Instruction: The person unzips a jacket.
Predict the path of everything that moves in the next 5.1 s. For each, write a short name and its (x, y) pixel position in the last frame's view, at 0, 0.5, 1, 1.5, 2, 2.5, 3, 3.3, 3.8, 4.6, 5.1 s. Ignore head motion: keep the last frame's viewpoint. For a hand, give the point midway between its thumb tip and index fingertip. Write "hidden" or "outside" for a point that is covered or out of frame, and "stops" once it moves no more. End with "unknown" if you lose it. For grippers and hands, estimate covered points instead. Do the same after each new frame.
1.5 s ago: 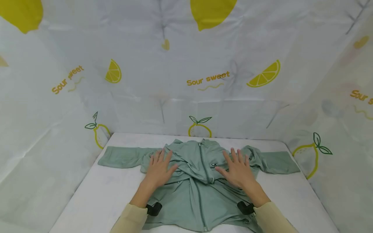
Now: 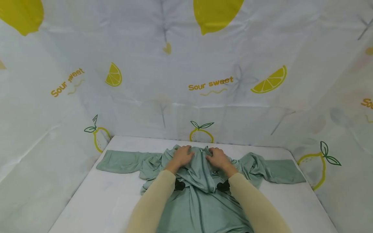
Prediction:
left hand: (197, 150) (203, 150) (204, 152) (205, 149) (207, 151) (199, 143) (204, 149) (202, 155) (199, 152) (200, 159) (197, 153)
right hand: (212, 153) (213, 154) (217, 152) (217, 151) (210, 153) (209, 160) (208, 162) (209, 161) (209, 165) (209, 164) (207, 168)

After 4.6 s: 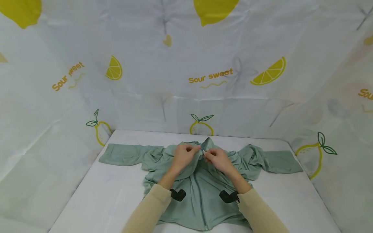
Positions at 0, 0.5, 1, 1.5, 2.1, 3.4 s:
left hand: (201, 152) (198, 145) (201, 152) (199, 159) (194, 156) (194, 163)
right hand: (209, 156) (207, 160) (207, 162) (207, 162) (208, 170) (208, 179)

